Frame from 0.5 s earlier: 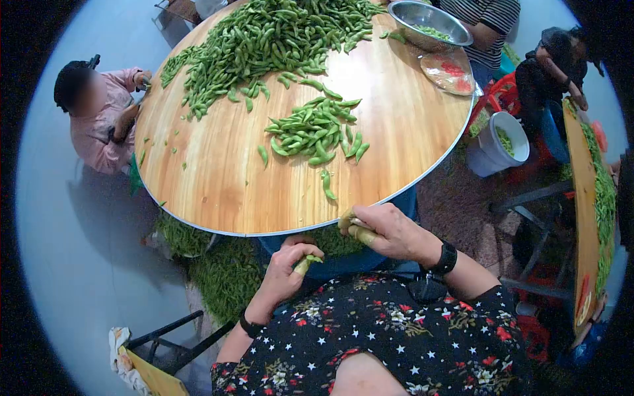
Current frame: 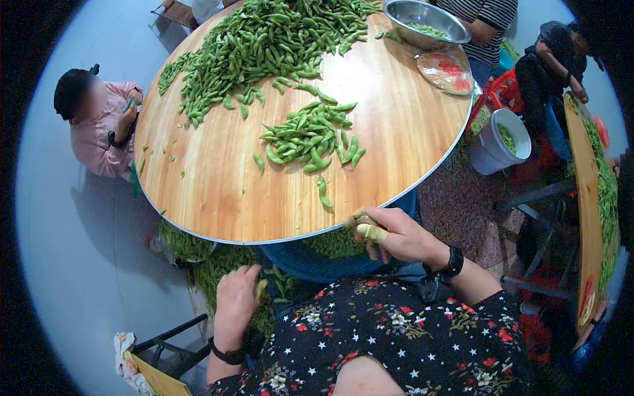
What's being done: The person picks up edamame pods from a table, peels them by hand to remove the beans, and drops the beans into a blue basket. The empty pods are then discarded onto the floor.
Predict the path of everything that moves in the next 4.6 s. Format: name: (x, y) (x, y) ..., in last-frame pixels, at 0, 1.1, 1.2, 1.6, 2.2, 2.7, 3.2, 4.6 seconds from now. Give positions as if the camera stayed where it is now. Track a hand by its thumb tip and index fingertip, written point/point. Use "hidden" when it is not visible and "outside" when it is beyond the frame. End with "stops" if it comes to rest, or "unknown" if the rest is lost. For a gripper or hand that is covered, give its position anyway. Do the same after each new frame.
green edamame pod: (324, 194) (327, 229) (329, 239) (326, 233) (329, 231) (329, 230) (329, 232) (310, 223)
left hand: (259, 283)/(260, 272) (317, 238)/(317, 230) (320, 246)/(320, 237) (319, 248)/(326, 236) (320, 236)/(319, 225) (322, 239)/(322, 222) (323, 240)/(320, 230) (299, 238)/(301, 225)
right hand: (360, 226)/(350, 227) (343, 236)/(341, 224) (340, 239)/(337, 229) (331, 238)/(337, 241) (347, 240)/(341, 231) (342, 244)/(345, 230) (340, 243)/(341, 227) (337, 228)/(340, 221)

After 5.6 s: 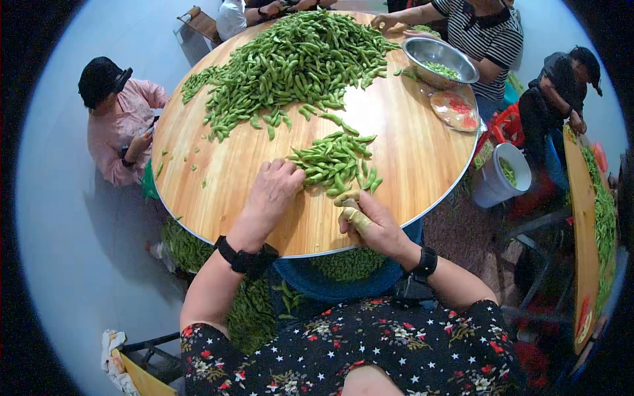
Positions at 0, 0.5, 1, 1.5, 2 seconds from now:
curved green edamame pod: (319, 208) (330, 224) (340, 217) (343, 237) (342, 235)
left hand: (294, 182)/(296, 178) (311, 225)/(319, 209) (335, 231)/(338, 213) (334, 252)/(340, 225) (335, 251)/(339, 231)
right hand: (346, 209)/(337, 202) (358, 207)/(351, 205) (351, 230)/(339, 223) (349, 244)/(340, 244) (348, 244)/(347, 249)

